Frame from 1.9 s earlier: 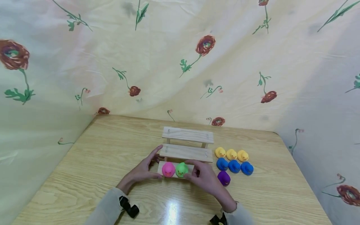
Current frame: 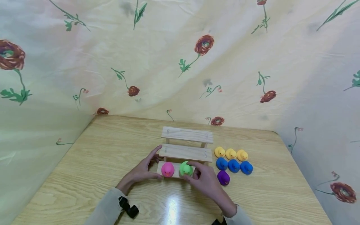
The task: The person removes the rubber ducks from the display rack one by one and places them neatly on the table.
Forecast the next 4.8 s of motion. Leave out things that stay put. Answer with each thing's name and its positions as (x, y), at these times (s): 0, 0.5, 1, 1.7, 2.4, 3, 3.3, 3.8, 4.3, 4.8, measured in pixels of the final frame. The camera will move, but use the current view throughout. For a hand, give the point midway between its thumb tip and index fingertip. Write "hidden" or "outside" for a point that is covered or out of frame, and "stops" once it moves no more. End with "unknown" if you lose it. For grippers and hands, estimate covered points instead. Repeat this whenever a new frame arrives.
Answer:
green rubber duck: (186, 169) (198, 167) (210, 167) (227, 165) (238, 170) (239, 176) (239, 177) stops
right hand: (193, 171) (205, 169) (218, 169) (235, 166) (246, 171) (248, 177) (248, 179) (246, 181) (247, 179) (242, 168)

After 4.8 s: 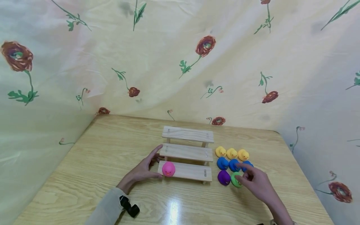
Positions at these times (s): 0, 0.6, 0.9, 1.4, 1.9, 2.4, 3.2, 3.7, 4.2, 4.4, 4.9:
pink rubber duck: (169, 169) (169, 169) (169, 169) (169, 169) (169, 169) (168, 170) (169, 170) (171, 170) (181, 170) (185, 169) (195, 169)
right hand: (243, 171) (225, 162) (212, 162) (192, 165) (179, 169) (175, 173) (176, 173) (178, 173) (188, 172) (191, 173) (202, 172)

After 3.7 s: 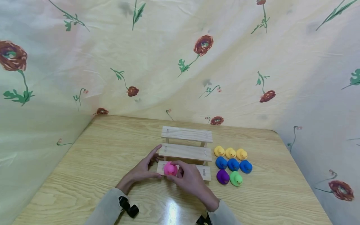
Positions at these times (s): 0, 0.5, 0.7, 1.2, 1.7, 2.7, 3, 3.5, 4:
pink rubber duck: (170, 169) (180, 168) (184, 168) (194, 168) (206, 168) (233, 166) (239, 167) (247, 171) (251, 177)
right hand: (177, 171) (187, 170) (190, 171) (201, 170) (213, 170) (240, 166) (247, 168) (257, 172) (261, 177)

